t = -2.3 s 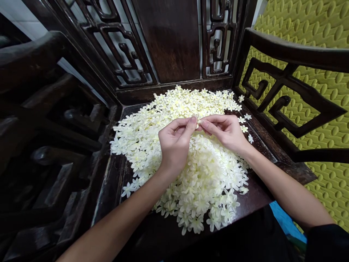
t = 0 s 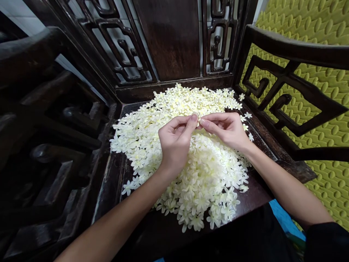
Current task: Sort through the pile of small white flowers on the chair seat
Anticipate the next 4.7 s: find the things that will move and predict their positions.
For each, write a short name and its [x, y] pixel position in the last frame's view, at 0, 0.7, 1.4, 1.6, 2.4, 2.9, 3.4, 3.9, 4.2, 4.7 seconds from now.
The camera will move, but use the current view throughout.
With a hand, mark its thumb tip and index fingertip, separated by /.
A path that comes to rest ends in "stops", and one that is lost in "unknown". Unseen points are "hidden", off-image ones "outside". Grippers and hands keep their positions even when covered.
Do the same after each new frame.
small stack of white flowers: [198, 122] [199, 122] [200, 122] [201, 121] [204, 118] [204, 120] [200, 122] [203, 120] [189, 115] [199, 121]
left hand: [198, 118]/[197, 121] [199, 119]/[198, 121] [200, 116]/[198, 119] [199, 115]/[198, 119] [204, 122]/[205, 127] [204, 122]/[202, 123] [199, 119]/[197, 123] [201, 118]/[197, 120] [191, 115]/[186, 117] [197, 117]/[196, 116]
right hand: [200, 127]/[196, 121] [201, 127]/[200, 124] [201, 128]/[203, 125] [202, 125]/[204, 122] [207, 124]/[206, 125] [206, 124]/[206, 126] [204, 126]/[204, 125] [209, 120]/[208, 121] [216, 114]/[216, 118] [201, 129]/[202, 124]

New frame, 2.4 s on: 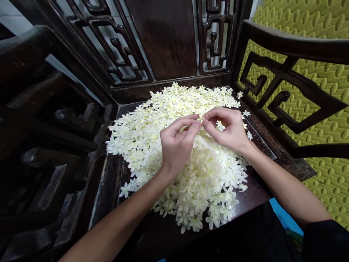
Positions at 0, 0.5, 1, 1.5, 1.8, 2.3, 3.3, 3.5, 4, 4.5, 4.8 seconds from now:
small stack of white flowers: [201, 118] [201, 119] [197, 122] [199, 120] [185, 115] [196, 121] [194, 120] [192, 121] [196, 122] stops
left hand: [201, 122]/[202, 127] [200, 121]/[199, 123] [195, 118]/[194, 123] [198, 118]/[193, 120] [187, 115]/[182, 117] [193, 117]/[192, 116] [193, 116]/[194, 123] [189, 113]/[191, 128] [195, 119]/[197, 124] [195, 117]/[195, 126] [195, 118]/[195, 127]
right hand: [204, 123]/[203, 124] [203, 124]/[203, 126] [201, 126]/[201, 125] [205, 120]/[205, 121] [212, 113]/[213, 118] [197, 129]/[198, 124] [199, 127]/[197, 125] [199, 127]/[196, 126] [199, 126]/[199, 125] [198, 131]/[199, 126] [197, 131]/[198, 126]

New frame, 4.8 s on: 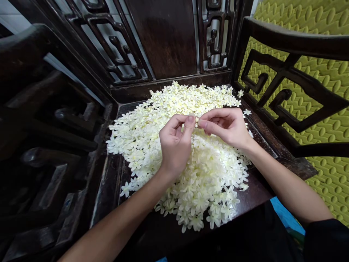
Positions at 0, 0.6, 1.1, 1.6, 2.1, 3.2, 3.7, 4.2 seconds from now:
small stack of white flowers: [196, 122] [197, 122] [197, 122] [196, 123] [190, 119] [198, 124] stops
left hand: [195, 117]/[195, 126] [195, 117]/[196, 126] [194, 117]/[196, 127] [196, 117]/[199, 127] [186, 111]/[189, 125] [194, 117]/[197, 126] [195, 118]/[198, 125] [197, 119]/[200, 126]
right hand: [198, 130]/[199, 125] [198, 130]/[198, 124] [199, 130]/[200, 125] [204, 133]/[200, 132] [203, 139]/[202, 142] [200, 132]/[201, 126] stops

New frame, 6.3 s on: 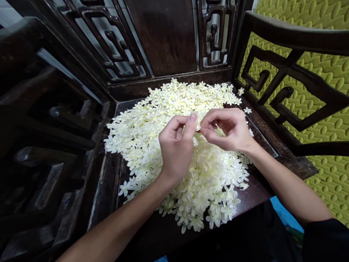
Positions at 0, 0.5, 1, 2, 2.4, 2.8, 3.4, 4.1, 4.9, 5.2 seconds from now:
small stack of white flowers: [198, 125] [194, 122] [197, 121] [197, 122] [197, 124] [193, 121] [197, 122] stops
right hand: [205, 134]/[202, 134] [198, 131]/[199, 127] [198, 131]/[199, 122] [198, 130]/[199, 122] [203, 132]/[200, 131] [199, 137]/[199, 137] [198, 131]/[199, 122] [201, 130]/[199, 128] [196, 128]/[199, 125] [200, 130]/[200, 128]

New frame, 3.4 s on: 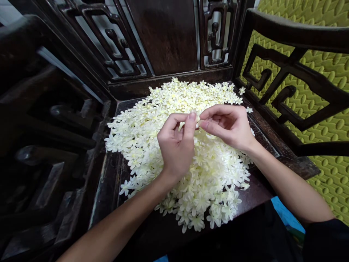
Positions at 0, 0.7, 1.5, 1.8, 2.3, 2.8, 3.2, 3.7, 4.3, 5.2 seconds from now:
small stack of white flowers: [198, 122] [197, 123] [198, 122] [199, 123] [195, 122] [199, 121] [199, 121] [190, 119] [199, 122] [198, 121]
left hand: [195, 115]/[197, 125] [195, 115]/[196, 126] [196, 114]/[197, 126] [197, 116]/[197, 127] [192, 112]/[193, 126] [197, 116]/[197, 127] [197, 116]/[197, 128] [187, 111]/[189, 124] [198, 115]/[198, 126] [195, 114]/[195, 127]
right hand: [199, 131]/[200, 122] [202, 130]/[200, 128] [197, 128]/[200, 125] [201, 130]/[202, 128] [202, 135]/[202, 134] [199, 128]/[201, 121] [201, 127]/[201, 123] [205, 147]/[202, 149] [199, 125]/[201, 124] [199, 126]/[201, 122]

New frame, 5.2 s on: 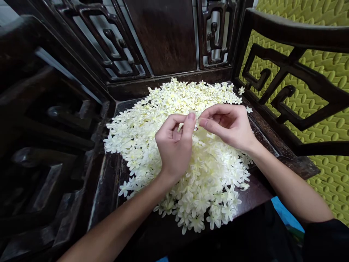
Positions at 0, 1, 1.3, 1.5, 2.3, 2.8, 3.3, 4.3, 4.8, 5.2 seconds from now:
white flower with yellowish center: [244, 123] [244, 123] [244, 123] [244, 123] [244, 123] [244, 123] [244, 123] [244, 123] [240, 126] [217, 117]
left hand: [194, 114]/[194, 128] [196, 115]/[196, 128] [189, 111]/[190, 125] [193, 114]/[196, 124] [198, 118]/[200, 124] [202, 120]/[197, 118] [188, 113]/[190, 117] [186, 115]/[176, 106] [187, 116]/[179, 109] [206, 125]/[194, 103]
right hand: [199, 127]/[200, 122] [202, 131]/[200, 129] [204, 144]/[204, 145] [201, 125]/[201, 123] [199, 124]/[202, 122] [200, 124]/[202, 124] [203, 131]/[202, 130] [240, 113]/[243, 108] [237, 126]/[239, 124] [215, 126]/[211, 118]

